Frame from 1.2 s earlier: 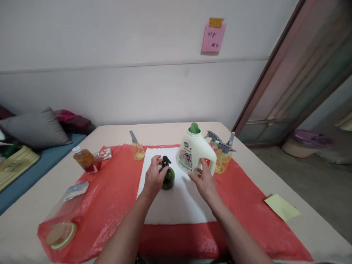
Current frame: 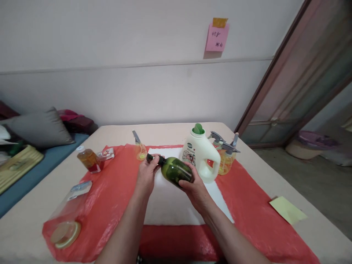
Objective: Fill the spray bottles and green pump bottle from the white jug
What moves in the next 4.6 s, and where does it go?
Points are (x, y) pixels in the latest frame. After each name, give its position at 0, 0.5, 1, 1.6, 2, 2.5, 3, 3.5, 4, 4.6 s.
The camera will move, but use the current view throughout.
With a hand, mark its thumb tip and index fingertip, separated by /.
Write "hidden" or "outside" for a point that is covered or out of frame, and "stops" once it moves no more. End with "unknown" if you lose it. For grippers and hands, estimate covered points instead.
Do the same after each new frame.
dark green bottle: (177, 172) (178, 172) (178, 172) (177, 172) (177, 173) (174, 180) (173, 179) (174, 177) stops
left hand: (158, 155)/(159, 156) (159, 156)/(161, 156) (159, 158)/(155, 150) (160, 158)/(151, 151) (159, 159)/(153, 150) stops
right hand: (180, 181)/(184, 163) (181, 181)/(187, 162) (180, 181)/(186, 163) (178, 183)/(185, 163) (180, 181)/(185, 163) (185, 171)/(172, 175) stops

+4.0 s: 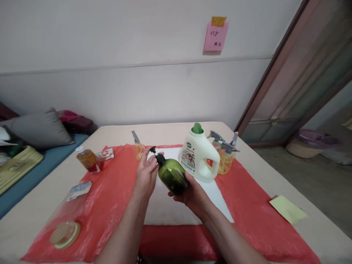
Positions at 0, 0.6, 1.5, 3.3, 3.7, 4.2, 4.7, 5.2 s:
dark green bottle: (173, 176) (173, 176) (173, 183) (176, 174) (177, 174) (195, 188) (242, 169) (243, 169)
black pump head: (156, 155) (156, 154) (156, 157) (165, 147) (176, 150) (210, 166) (255, 161) (254, 157)
left hand: (157, 156)/(152, 148) (159, 158)/(153, 150) (157, 160)/(155, 148) (175, 168)/(173, 157) (183, 181)/(174, 158) (196, 198)/(188, 166) (181, 178)/(178, 169) (173, 170)/(170, 164)
right hand: (184, 171)/(172, 173) (183, 171)/(173, 173) (183, 172)/(164, 190) (188, 168)/(170, 178) (189, 170)/(190, 162) (202, 171)/(206, 174) (244, 161)/(248, 161) (247, 163)/(267, 163)

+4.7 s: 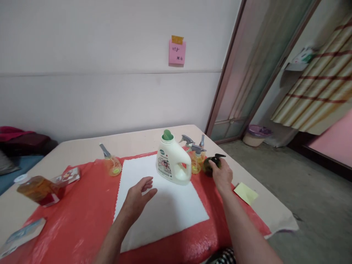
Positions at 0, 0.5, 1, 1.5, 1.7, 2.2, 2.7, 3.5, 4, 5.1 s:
clear yellow spray bottle: (114, 166) (114, 166) (115, 165) (119, 166) (145, 178) (145, 186) (146, 187) (146, 187) (162, 176) (162, 174)
grey trigger spray head: (105, 151) (105, 151) (105, 152) (93, 153) (111, 161) (110, 169) (110, 168) (113, 168) (85, 174) (119, 188)
left hand: (156, 189)/(153, 179) (147, 182)/(144, 176) (111, 157)/(105, 156) (98, 152)/(99, 152) (110, 164)/(114, 161) (114, 171)/(118, 174) (113, 171)/(117, 172) (114, 171)/(118, 169) (86, 175)/(91, 174) (137, 175)/(136, 175)
right hand: (210, 160)/(214, 159) (213, 161)/(227, 158) (205, 159)/(214, 152) (184, 166)/(183, 164) (169, 171)/(157, 176) (151, 204)/(152, 176) (159, 181)/(152, 178) (158, 183)/(153, 178) (172, 171)/(167, 167) (171, 171)/(166, 168)

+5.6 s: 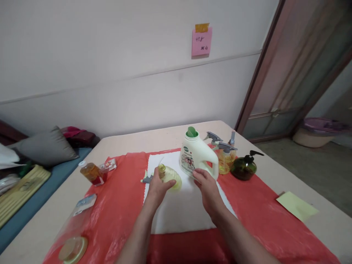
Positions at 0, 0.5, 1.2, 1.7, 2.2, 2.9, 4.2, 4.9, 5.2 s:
white jug with green spout: (197, 156) (197, 156) (198, 156) (209, 165) (236, 177) (234, 175) (232, 173) (227, 174) (227, 174)
left hand: (175, 180)/(165, 169) (172, 186)/(166, 171) (172, 174)/(156, 160) (179, 176)/(171, 166) (180, 175)/(186, 177) (178, 172)/(187, 173) (174, 172)/(186, 171) stops
right hand: (193, 171)/(193, 170) (197, 170)/(202, 160) (192, 163)/(198, 156) (194, 172)/(204, 161) (209, 178)/(209, 157) (208, 177)/(198, 162) (207, 178)/(195, 164) (205, 179)/(190, 162) (205, 179)/(190, 163)

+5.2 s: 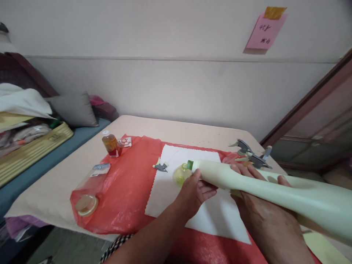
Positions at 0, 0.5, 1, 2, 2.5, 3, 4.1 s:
right hand: (241, 188)/(230, 167) (239, 188)/(230, 165) (238, 188)/(227, 165) (219, 187)/(228, 161) (219, 186)/(228, 161) (221, 186)/(229, 162) (223, 189)/(227, 163)

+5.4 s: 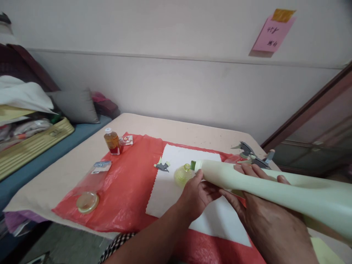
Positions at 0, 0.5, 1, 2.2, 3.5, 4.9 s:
white jug with green spout: (278, 191) (277, 190) (272, 186) (269, 184) (266, 182) (265, 180)
left hand: (200, 168)/(215, 172) (199, 168)/(214, 173) (199, 167)/(212, 170) (198, 167)/(212, 168) (197, 167)/(209, 169) (198, 166)/(212, 165)
right hand: (224, 188)/(236, 164) (223, 187)/(234, 164) (222, 183)/(232, 161) (220, 181)/(230, 159) (218, 180)/(225, 161) (213, 182)/(223, 161)

